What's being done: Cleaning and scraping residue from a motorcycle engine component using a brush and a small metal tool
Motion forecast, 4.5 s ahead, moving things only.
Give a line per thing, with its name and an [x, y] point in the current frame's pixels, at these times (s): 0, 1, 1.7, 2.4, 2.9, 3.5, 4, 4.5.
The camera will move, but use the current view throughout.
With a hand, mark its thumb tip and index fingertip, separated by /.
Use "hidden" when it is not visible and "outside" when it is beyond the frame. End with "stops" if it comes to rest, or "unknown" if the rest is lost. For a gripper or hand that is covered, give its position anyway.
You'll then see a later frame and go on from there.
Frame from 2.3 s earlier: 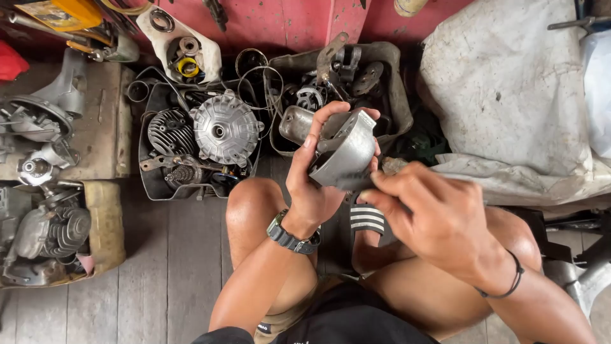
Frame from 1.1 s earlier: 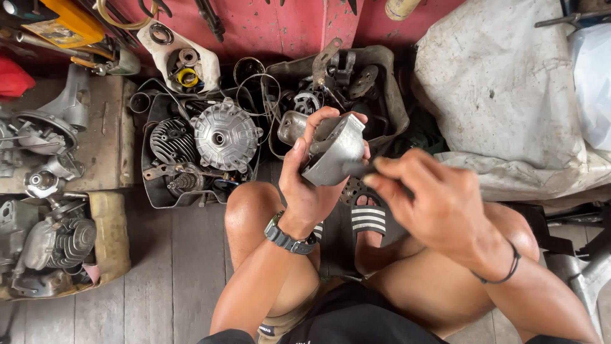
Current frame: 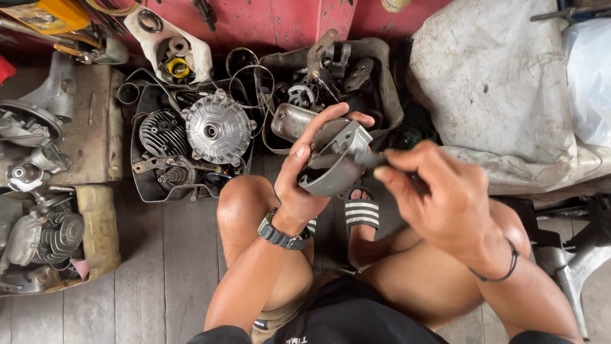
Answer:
curved silver metal engine cover: [335, 158] [332, 154] [331, 153] [340, 160] [338, 150] [340, 149] [356, 152] [387, 138]
small dark cleaning brush: [387, 163] [390, 145] [386, 145] [394, 142] [374, 176] [371, 174] [422, 140] [444, 138]
left hand: [304, 148]/[345, 109] [303, 144]/[338, 109] [305, 142]/[341, 112] [316, 145]/[352, 115] [311, 138]/[346, 108] [314, 138]/[347, 110] [332, 137]/[364, 110] [367, 119]/[400, 99]
right hand: [383, 173]/[393, 161] [383, 148]/[391, 147] [382, 148]/[391, 148] [387, 146]/[396, 147] [362, 184]/[373, 171] [362, 184]/[373, 172] [395, 144]/[409, 146] [401, 158]/[422, 137]

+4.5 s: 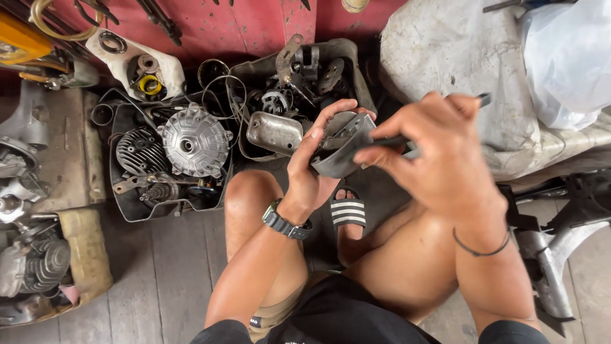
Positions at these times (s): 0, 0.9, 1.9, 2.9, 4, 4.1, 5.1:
curved silver metal engine cover: [343, 145] [318, 179] [308, 194] [306, 182] [290, 174] [284, 177] [300, 189]
small dark cleaning brush: [396, 141] [370, 182] [362, 209] [363, 179] [351, 153] [345, 162] [367, 160]
left hand: [319, 129]/[353, 105] [287, 168]/[326, 132] [274, 182]/[311, 145] [272, 161]/[313, 139] [257, 162]/[295, 128] [253, 165]/[289, 132] [270, 175]/[311, 141]
right hand: [355, 164]/[377, 141] [342, 212]/[370, 182] [334, 246]/[370, 202] [337, 207]/[372, 172] [326, 172]/[358, 151] [318, 190]/[345, 164] [340, 180]/[369, 157]

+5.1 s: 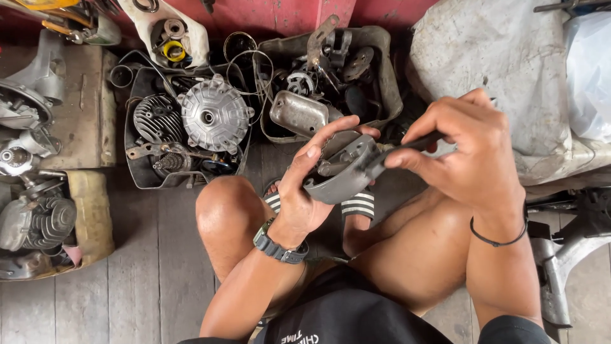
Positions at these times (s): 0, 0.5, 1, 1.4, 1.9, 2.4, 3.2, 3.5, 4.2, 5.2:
curved silver metal engine cover: [344, 167] [343, 168] [343, 169] [346, 169] [344, 167] [342, 166] [337, 164] [336, 159] [333, 167] [329, 152]
small dark cleaning brush: [415, 145] [397, 169] [398, 170] [415, 148] [401, 165] [399, 165] [402, 152] [386, 159] [384, 165] [375, 159]
left hand: [318, 149]/[358, 120] [324, 154]/[358, 126] [322, 153]/[359, 125] [326, 153]/[363, 126] [325, 153]/[359, 125] [323, 153]/[357, 123] [315, 149]/[352, 122] [310, 143]/[344, 114] [312, 155]/[347, 125] [303, 142]/[339, 111]
right hand: [386, 162]/[415, 143] [367, 194]/[391, 169] [368, 190]/[401, 168] [384, 166]/[412, 149] [371, 189]/[398, 165] [368, 183]/[393, 163] [374, 167]/[390, 152] [378, 160]/[388, 153] [386, 170]/[395, 160] [372, 164]/[381, 162]

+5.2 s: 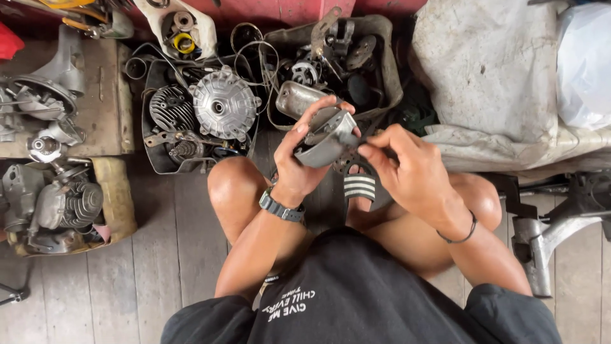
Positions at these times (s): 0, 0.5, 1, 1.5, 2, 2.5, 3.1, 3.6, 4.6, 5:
curved silver metal engine cover: [327, 138] [319, 145] [325, 133] [346, 112] [337, 116] [330, 116] stops
small dark cleaning brush: [368, 143] [366, 143] [362, 141] [376, 137] [364, 148] [365, 142] [359, 145] [364, 139] [375, 122] [359, 141]
left hand: [304, 130]/[336, 101] [297, 136]/[327, 106] [304, 124]/[333, 95] [323, 96]/[359, 64] [312, 101]/[349, 70] [306, 100]/[340, 73] [303, 100]/[336, 72] [305, 99]/[339, 74] [315, 103]/[348, 77] [314, 105]/[342, 76]
right hand: [365, 148]/[373, 146] [367, 146]/[376, 143] [357, 148]/[365, 143] [370, 145]/[376, 139] [367, 152]/[375, 150] [365, 151]/[379, 144] [360, 154]/[371, 148] [365, 148]/[378, 144] [377, 127]/[388, 125] [355, 150]/[367, 144]

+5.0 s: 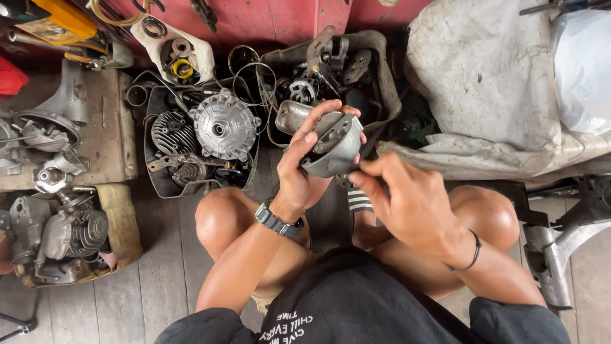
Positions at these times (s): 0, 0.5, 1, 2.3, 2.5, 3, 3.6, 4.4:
curved silver metal engine cover: [332, 144] [330, 143] [330, 141] [324, 137] [319, 135] [304, 139] [283, 141] [283, 137]
small dark cleaning brush: [361, 168] [371, 150] [371, 146] [357, 161] [360, 148] [346, 139] [311, 174] [311, 172]
left hand: [314, 137]/[341, 105] [313, 137]/[334, 106] [314, 136]/[334, 103] [305, 135]/[327, 98] [299, 133]/[321, 95] [280, 137]/[302, 99] [256, 138]/[281, 98] [253, 132]/[278, 99]
right hand: [358, 177]/[370, 170] [367, 160]/[380, 155] [373, 153]/[384, 149] [355, 170]/[362, 166] [363, 156]/[370, 152] [350, 148]/[357, 145] [314, 179]/[322, 172] [314, 178]/[324, 172]

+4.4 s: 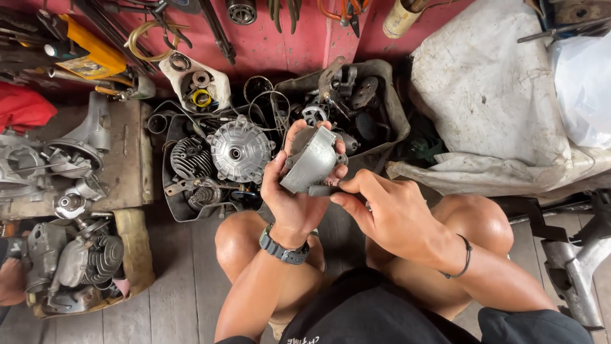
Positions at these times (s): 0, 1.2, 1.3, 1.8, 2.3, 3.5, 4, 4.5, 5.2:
curved silver metal engine cover: [309, 159] [316, 159] [318, 160] [322, 159] [323, 157] [319, 159] [323, 155] [326, 157] [334, 163]
small dark cleaning brush: [336, 191] [345, 186] [355, 173] [362, 169] [353, 179] [356, 170] [356, 174] [353, 181] [363, 174]
left hand: [282, 154]/[304, 123] [291, 154]/[312, 124] [292, 153]/[314, 125] [296, 153]/[318, 124] [298, 150]/[318, 123] [294, 153]/[314, 127] [298, 148]/[321, 122] [300, 150]/[325, 119] [313, 159]/[339, 125]
right hand: [339, 196]/[348, 190] [348, 194]/[354, 186] [358, 183]/[364, 175] [365, 178]/[371, 170] [358, 187]/[365, 180] [359, 178]/[366, 171] [358, 181]/[365, 176] [359, 190]/[366, 183] [364, 184]/[371, 180]

